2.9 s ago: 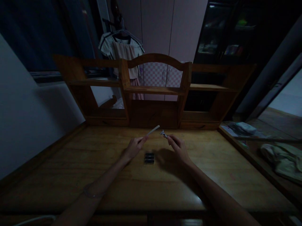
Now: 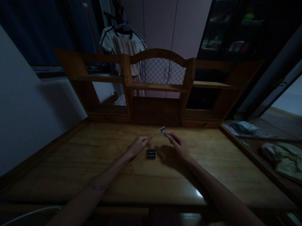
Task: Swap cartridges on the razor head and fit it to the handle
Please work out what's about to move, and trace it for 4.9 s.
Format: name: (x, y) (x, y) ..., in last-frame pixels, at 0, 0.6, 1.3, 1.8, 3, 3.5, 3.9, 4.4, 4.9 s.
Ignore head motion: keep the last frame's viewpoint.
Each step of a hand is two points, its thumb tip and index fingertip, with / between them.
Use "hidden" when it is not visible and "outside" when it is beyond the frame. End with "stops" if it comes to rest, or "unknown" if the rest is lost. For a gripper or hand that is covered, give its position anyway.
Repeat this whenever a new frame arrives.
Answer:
pale toothbrush with dark bristles: (153, 135) (153, 135) (154, 135) (153, 134) (153, 134) (153, 133) (154, 134) (149, 130) (139, 151)
silver and black razor handle: (167, 135) (166, 135) (165, 137) (161, 140) (167, 137) (168, 135) (170, 136) (172, 135) (171, 137)
left hand: (151, 137)/(145, 145) (151, 138)/(146, 145) (151, 138)/(145, 145) (151, 137)/(145, 144) (151, 137)/(145, 145) (151, 136)/(145, 144) (152, 137)/(146, 145) (148, 133)/(148, 138) (137, 151)/(136, 149)
right hand: (170, 137)/(166, 136) (169, 137)/(165, 137) (168, 138)/(164, 139) (165, 140)/(160, 142) (169, 137)/(164, 139) (171, 135)/(166, 138) (173, 134)/(168, 137) stops

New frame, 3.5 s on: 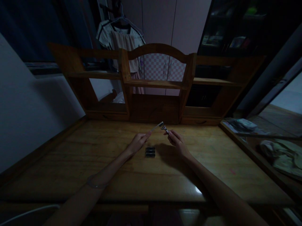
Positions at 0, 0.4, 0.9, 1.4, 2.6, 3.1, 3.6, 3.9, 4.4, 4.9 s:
pale toothbrush with dark bristles: (152, 131) (153, 132) (149, 128) (138, 149) hidden hidden (124, 157) (124, 157) (124, 157) hidden
dark razor blade cartridge: (150, 152) (150, 152) (150, 152) (150, 152) (153, 152) (153, 152) (156, 138) (158, 129) (161, 132) (162, 136)
left hand: (150, 134)/(145, 142) (151, 135)/(145, 142) (147, 131)/(148, 136) (136, 149)/(135, 147) (152, 155)/(151, 150) (152, 153)/(151, 151) (157, 139)/(155, 138) (158, 129)/(157, 129) (160, 134)/(160, 135) (161, 138)/(160, 137)
right hand: (171, 132)/(166, 136) (172, 132)/(167, 135) (173, 132)/(169, 135) (172, 133)/(168, 137) (174, 134)/(170, 138) (173, 134)/(169, 138) (175, 131)/(169, 138) (171, 134)/(173, 142) (168, 136)/(172, 142) (168, 138)/(172, 144)

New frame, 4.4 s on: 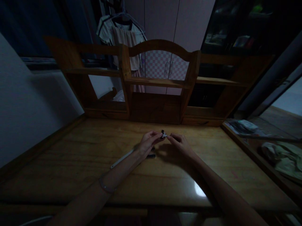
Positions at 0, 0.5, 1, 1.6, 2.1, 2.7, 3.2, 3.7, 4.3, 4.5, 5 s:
right hand: (169, 137)/(173, 144) (169, 139)/(173, 145) (170, 138)/(174, 144) (169, 140)/(173, 146) (168, 140)/(172, 147) (168, 143)/(168, 146) (168, 140)/(166, 144) (169, 140)/(168, 145) (169, 138)/(166, 142) (170, 136)/(167, 143) (170, 135)/(169, 143)

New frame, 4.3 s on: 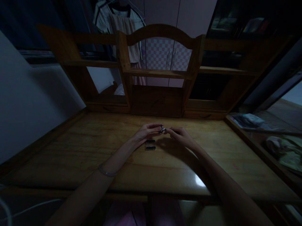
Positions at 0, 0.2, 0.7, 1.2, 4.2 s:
silver and black razor handle: (167, 131) (168, 131) (168, 133) (169, 131) (249, 153)
dark razor blade cartridge: (161, 129) (162, 130) (162, 131) (162, 129) (243, 144)
left hand: (161, 129)/(162, 125) (161, 129)/(162, 126) (161, 130)/(164, 127) (161, 127)/(163, 126) (224, 153)/(216, 139)
right hand: (169, 130)/(166, 134) (170, 128)/(167, 135) (170, 127)/(169, 135) (170, 127)/(168, 134) (248, 152)/(247, 150)

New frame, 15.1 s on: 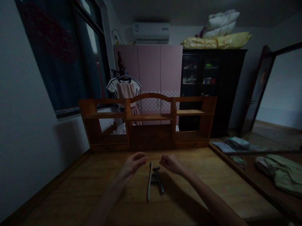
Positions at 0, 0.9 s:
left hand: (146, 157)/(146, 157) (151, 160)/(152, 161)
right hand: (162, 162)/(162, 164) (159, 169)/(162, 173)

